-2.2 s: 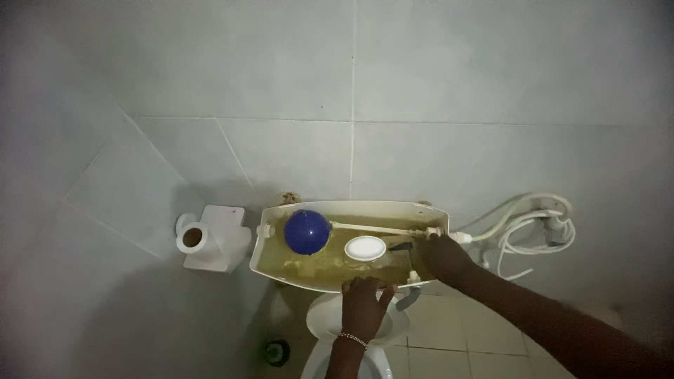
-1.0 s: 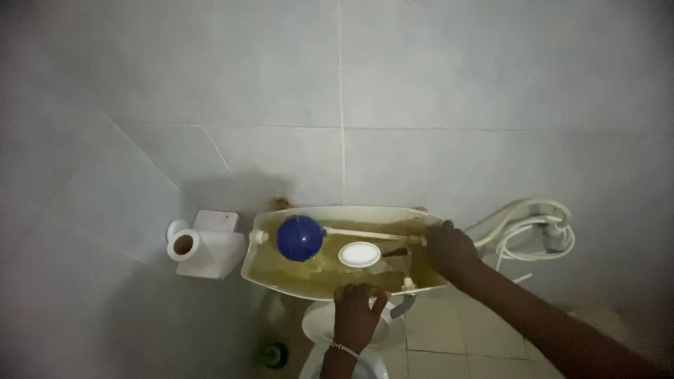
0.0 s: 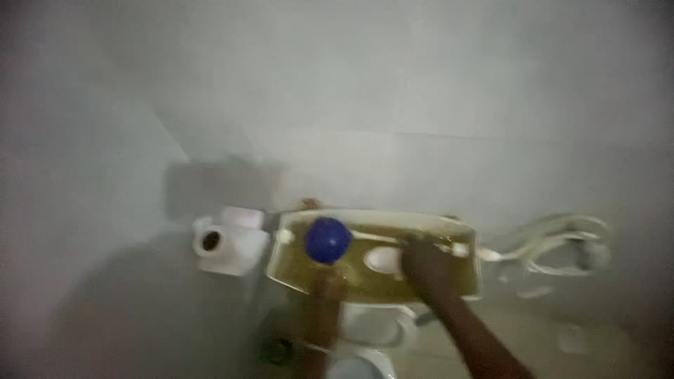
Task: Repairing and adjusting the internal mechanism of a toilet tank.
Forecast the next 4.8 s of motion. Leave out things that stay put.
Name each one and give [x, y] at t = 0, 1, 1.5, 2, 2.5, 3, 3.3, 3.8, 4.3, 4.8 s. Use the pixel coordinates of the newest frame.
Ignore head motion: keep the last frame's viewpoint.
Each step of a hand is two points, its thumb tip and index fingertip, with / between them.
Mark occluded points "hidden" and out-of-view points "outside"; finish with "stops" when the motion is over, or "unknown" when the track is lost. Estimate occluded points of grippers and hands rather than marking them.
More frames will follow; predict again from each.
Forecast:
small paintbrush: [422, 254] [368, 274] [345, 222] [352, 259] [352, 266] [348, 265] [346, 234] [345, 235] [343, 253] [380, 275]
left hand: [365, 284]/[354, 269] [337, 258]/[320, 222] [337, 259]/[321, 223] [339, 262]/[316, 223] [340, 256]/[318, 221] [336, 258]/[319, 225] [332, 250]/[316, 222] [334, 252]/[315, 223] [333, 250]/[316, 220] [338, 248]/[319, 222]
right hand: [386, 243]/[390, 228] [370, 277]/[374, 270] [349, 250]/[349, 237] [350, 259]/[352, 249] [345, 271]/[350, 252] [342, 272]/[350, 253] [339, 253]/[352, 228] [335, 253]/[352, 225] [336, 266]/[351, 241] [383, 280]/[388, 275]

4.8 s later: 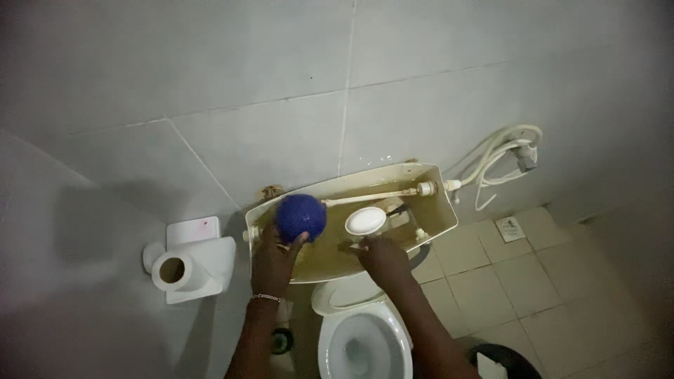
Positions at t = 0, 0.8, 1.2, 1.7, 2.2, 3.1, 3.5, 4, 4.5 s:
small paintbrush: [355, 246] [297, 245] [356, 240] [348, 244] [321, 213] [327, 260] [320, 261] [309, 262] [292, 264]
left hand: [308, 235]/[277, 214] [284, 235]/[276, 221] [298, 230]/[289, 216] [298, 228]/[279, 216] [297, 230]/[276, 215] [294, 231]/[286, 238] [289, 230]/[287, 243] [299, 236]/[296, 248] [258, 264]/[255, 261]
right hand: [360, 251]/[363, 244] [299, 262]/[301, 232] [357, 251]/[347, 230] [351, 245]/[353, 242] [331, 229]/[330, 210] [325, 263]/[342, 263] [313, 265]/[330, 262] [308, 270]/[322, 266] [300, 269]/[305, 268]

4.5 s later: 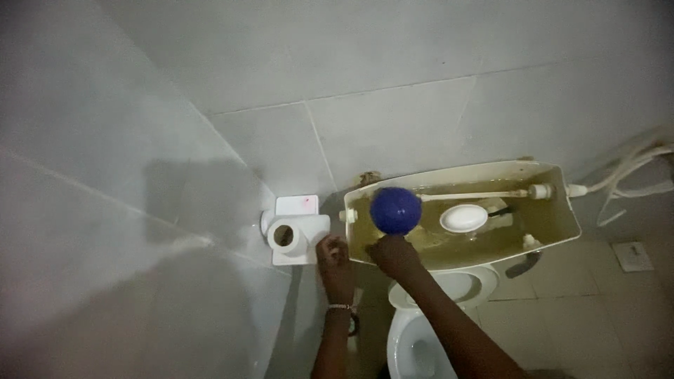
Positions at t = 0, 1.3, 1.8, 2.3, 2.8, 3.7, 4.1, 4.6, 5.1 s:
small paintbrush: [370, 249] [358, 221] [358, 220] [358, 240] [355, 237] [359, 242] [364, 224] [360, 233] [362, 233]
left hand: [343, 242]/[339, 240] [347, 231]/[344, 214] [343, 228]/[341, 212] [342, 229]/[341, 215] [342, 228]/[341, 214] [346, 226]/[343, 213] [345, 228]/[343, 214] stops
right hand: [377, 256]/[382, 255] [348, 241]/[359, 228] [350, 242]/[358, 222] [366, 256]/[364, 240] [362, 253]/[366, 246] [360, 253]/[365, 242] [363, 241]/[365, 236] [357, 245]/[367, 225] [358, 251]/[365, 234]

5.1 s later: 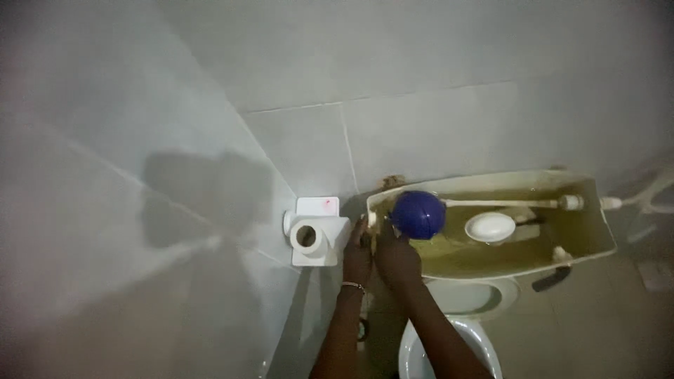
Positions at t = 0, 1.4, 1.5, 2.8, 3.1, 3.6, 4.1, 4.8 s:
small paintbrush: [383, 230] [445, 260] [443, 258] [382, 229] [380, 232] [373, 214] [382, 215] [382, 235]
left hand: [366, 228]/[365, 213] [367, 261]/[361, 246] [366, 267]/[359, 251] [367, 210]/[363, 200] [364, 210]/[366, 200] [388, 231]/[374, 212] [380, 221]/[367, 204] [362, 210]/[362, 201]
right hand: [379, 247]/[387, 231] [452, 272]/[444, 254] [454, 274]/[445, 254] [381, 251]/[389, 243] [375, 241]/[382, 236] [360, 228]/[380, 221] [369, 236]/[384, 225] [381, 239]/[383, 240]

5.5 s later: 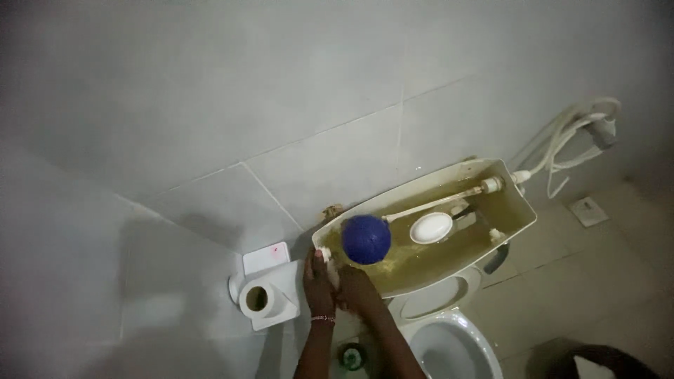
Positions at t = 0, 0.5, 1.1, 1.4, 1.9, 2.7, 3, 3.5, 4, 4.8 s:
small paintbrush: [335, 274] [335, 274] [335, 270] [335, 270] [338, 275] hidden hidden [360, 281] [399, 275] [456, 256]
left hand: [320, 254]/[315, 246] [319, 254]/[315, 247] [341, 261]/[326, 246] [342, 261]/[326, 245] [321, 255]/[314, 244] [335, 258]/[317, 246] [350, 275]/[331, 253] [358, 289]/[354, 269] [391, 284]/[379, 270] [435, 276]/[433, 271]
right hand: [343, 293]/[348, 279] [338, 297]/[340, 274] [329, 277]/[336, 259] [334, 279]/[339, 257] [343, 287]/[347, 286] [446, 255]/[457, 254] [398, 277]/[414, 274] [370, 288]/[377, 291] [406, 282]/[410, 282] [466, 280]/[462, 249]

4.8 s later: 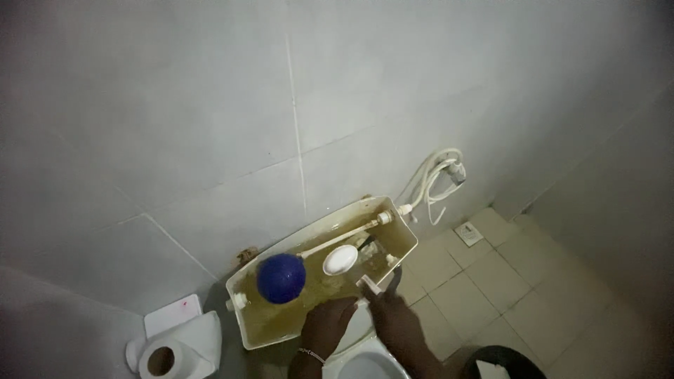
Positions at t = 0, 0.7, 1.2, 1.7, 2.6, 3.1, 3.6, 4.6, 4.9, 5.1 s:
small paintbrush: [370, 285] [383, 276] [387, 261] [415, 219] [386, 203] [369, 227] [370, 208] [325, 247] [327, 224] [344, 223]
left hand: [354, 308]/[352, 303] [333, 293]/[327, 287] [389, 269]/[381, 260] [410, 257]/[400, 257] [422, 254]/[408, 255] [414, 265]/[403, 265] [383, 270]/[382, 264] [313, 272]/[309, 260] [313, 274]/[306, 263] [317, 277]/[308, 263]
right hand: [381, 306]/[373, 278] [380, 298]/[379, 272] [398, 279]/[397, 262] [433, 235]/[419, 216] [391, 222]/[390, 196] [382, 243]/[375, 227] [374, 209]/[375, 202] [323, 244]/[333, 242] [326, 232]/[333, 235] [335, 229]/[349, 236]

